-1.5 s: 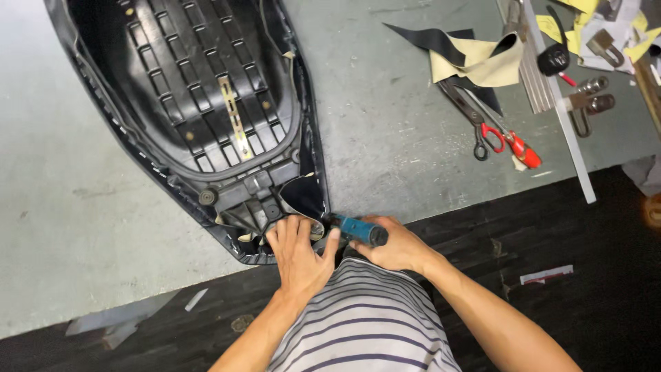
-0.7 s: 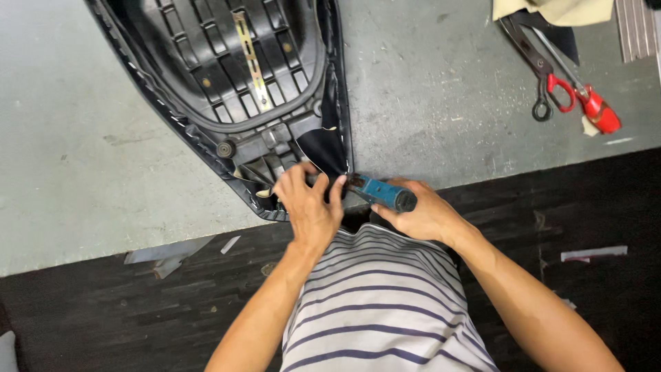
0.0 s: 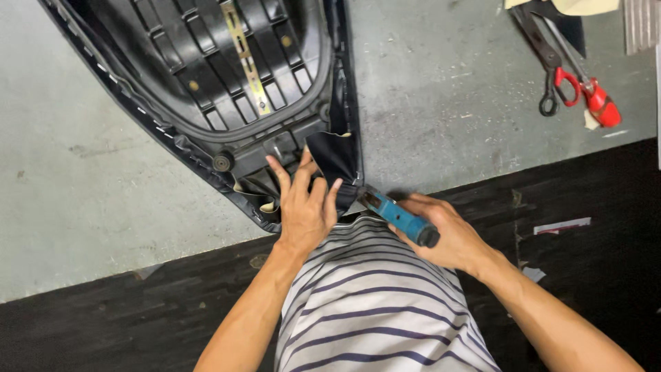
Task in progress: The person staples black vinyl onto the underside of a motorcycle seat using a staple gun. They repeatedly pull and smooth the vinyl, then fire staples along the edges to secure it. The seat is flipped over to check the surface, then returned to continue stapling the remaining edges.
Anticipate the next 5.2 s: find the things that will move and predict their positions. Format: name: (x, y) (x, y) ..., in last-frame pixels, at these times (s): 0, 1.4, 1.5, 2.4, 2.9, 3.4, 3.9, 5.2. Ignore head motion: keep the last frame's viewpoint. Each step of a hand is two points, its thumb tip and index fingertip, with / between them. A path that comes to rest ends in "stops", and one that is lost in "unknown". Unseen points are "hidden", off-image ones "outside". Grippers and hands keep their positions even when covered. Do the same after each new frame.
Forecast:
black vinyl-covered motorcycle seat: (225, 67) (221, 56) (222, 59) (228, 62) (228, 70) (239, 86) (224, 44) (233, 79)
blue staple gun: (399, 217) (403, 230) (421, 242) (397, 243) (381, 225) (376, 212) (429, 244) (372, 226)
left hand: (336, 182)/(325, 188) (342, 179)/(325, 183) (345, 189)/(325, 190) (337, 190)/(329, 192) (337, 186)/(330, 187) (338, 186)/(331, 190) (343, 207)/(327, 201) (332, 190)/(330, 190)
right hand: (391, 230)/(395, 210) (393, 244)/(400, 230) (407, 254)/(413, 247) (389, 258)/(394, 246) (371, 238)/(381, 230) (367, 227)/(381, 230) (413, 260)/(421, 261) (362, 236)/(372, 235)

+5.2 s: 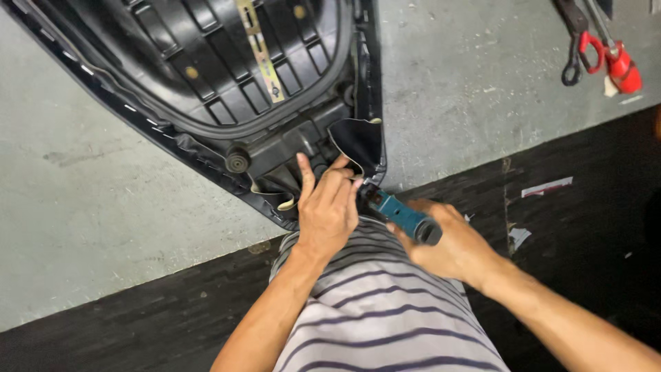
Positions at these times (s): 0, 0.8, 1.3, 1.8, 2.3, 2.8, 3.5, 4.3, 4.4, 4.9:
black vinyl-covered motorcycle seat: (238, 62) (217, 33) (224, 54) (237, 66) (234, 57) (234, 62) (240, 69) (231, 41) (221, 29) outside
blue staple gun: (401, 216) (439, 237) (407, 245) (391, 232) (393, 224) (404, 253) (386, 235) (404, 237) (430, 240) (470, 231)
left hand: (356, 181)/(354, 181) (360, 208)/(348, 195) (350, 189)/(342, 193) (346, 188)/(346, 184) (350, 186)/(346, 184) (353, 204)/(341, 198) (342, 194)/(342, 193) (347, 191)/(346, 191) (335, 191)/(337, 189) (392, 204)/(401, 173)
right hand: (392, 228)/(400, 225) (421, 255)/(424, 248) (395, 259)/(403, 246) (380, 243)/(389, 241) (384, 245)/(391, 241) (391, 267)/(399, 258) (379, 248)/(384, 235) (395, 256)/(407, 241) (417, 255)/(424, 242) (456, 237)/(457, 233)

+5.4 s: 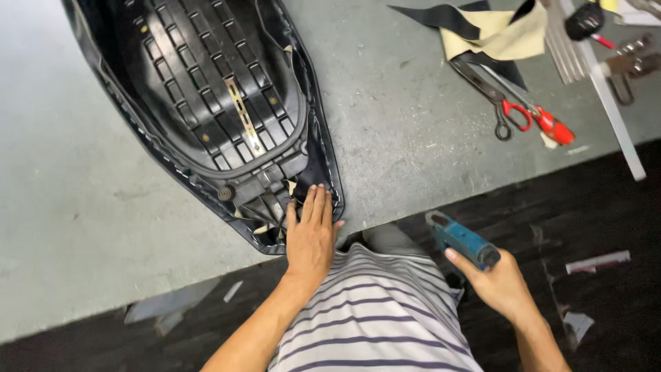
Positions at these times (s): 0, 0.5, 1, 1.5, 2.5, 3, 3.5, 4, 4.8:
black vinyl-covered motorcycle seat: (207, 83) (225, 106) (240, 112) (230, 93) (206, 83) (217, 84) (226, 81) (223, 44) (200, 118)
blue staple gun: (464, 241) (454, 157) (442, 141) (439, 149) (443, 147) stops
left hand: (342, 222)/(327, 192) (304, 228)/(297, 207) (310, 248)/(310, 248) (302, 245)/(304, 242) (178, 203)/(192, 190) (126, 129)/(158, 127) (150, 133)/(177, 132) (191, 108)/(220, 91) (175, 203)/(178, 187)
right hand: (451, 255)/(459, 254) (454, 174)/(469, 165) (440, 171)/(449, 134) (435, 181)/(445, 142) (445, 172)/(451, 152) (360, 97)/(346, 105) (311, 106)/(308, 100) (186, 26)/outside (268, 207)/(209, 198)

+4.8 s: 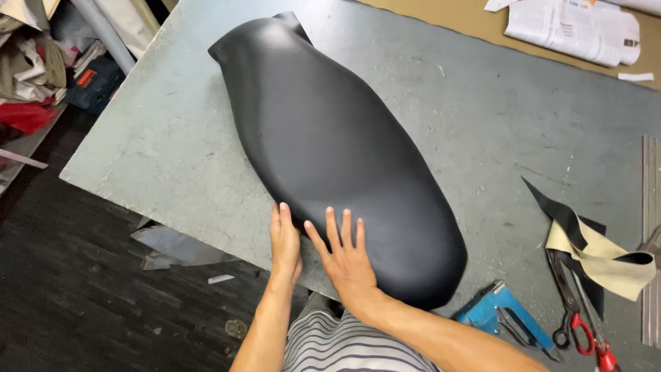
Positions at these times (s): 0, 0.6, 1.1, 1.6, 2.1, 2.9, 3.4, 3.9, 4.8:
left hand: (282, 205)/(286, 193) (339, 199)/(338, 178) (312, 150)/(311, 126) (315, 155)/(304, 127) (301, 154)/(282, 128) (395, 263)/(392, 223) (408, 357)/(431, 343) (422, 301)/(439, 268) (352, 168)/(366, 148)
right hand: (336, 256)/(308, 221) (351, 241)/(343, 213) (320, 163)/(318, 133) (331, 89)/(350, 71) (333, 159)/(326, 131) (457, 278)/(450, 272) (445, 297)/(430, 297) (425, 306)/(417, 303) (463, 266)/(463, 261)

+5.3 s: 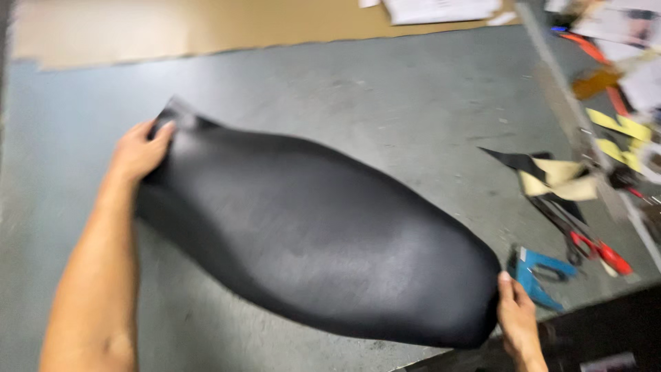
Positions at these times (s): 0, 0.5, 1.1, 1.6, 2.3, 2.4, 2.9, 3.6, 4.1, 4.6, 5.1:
black vinyl-covered motorcycle seat: (315, 232) (304, 216) (309, 202) (318, 215) (337, 238) (340, 242) (337, 243) (339, 238) (336, 239) (329, 243) (337, 223)
left hand: (177, 121)/(156, 114) (99, 105)/(105, 122) outside outside outside outside outside outside outside (225, 349)/(190, 350) (204, 341)/(203, 343)
right hand: (506, 275)/(502, 278) (534, 245)/(508, 249) (437, 63)/(422, 64) unknown

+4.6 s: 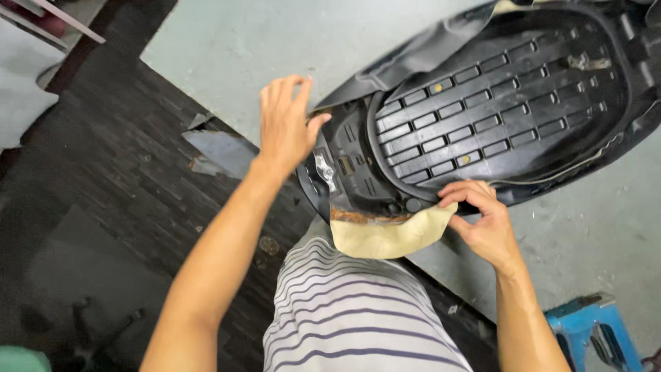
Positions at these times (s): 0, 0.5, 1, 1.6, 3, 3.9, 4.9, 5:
black vinyl-covered motorcycle seat: (485, 114) (492, 122) (460, 132) (476, 65) (441, 110) (430, 110) (425, 116) (426, 115)
left hand: (326, 119)/(310, 91) (312, 106)/(308, 110) (370, 46)/(375, 78) (335, 110)/(350, 123) (482, 212)/(489, 203) (460, 251)/(464, 246) (479, 243)/(478, 217) (481, 242)/(484, 220)
right hand: (441, 217)/(444, 207) (561, 216)/(576, 204) (554, 185)/(515, 194) (617, 87)/(598, 88) (622, 311)/(617, 297) (481, 264)/(519, 237) (492, 237)/(495, 229) (492, 235)/(496, 227)

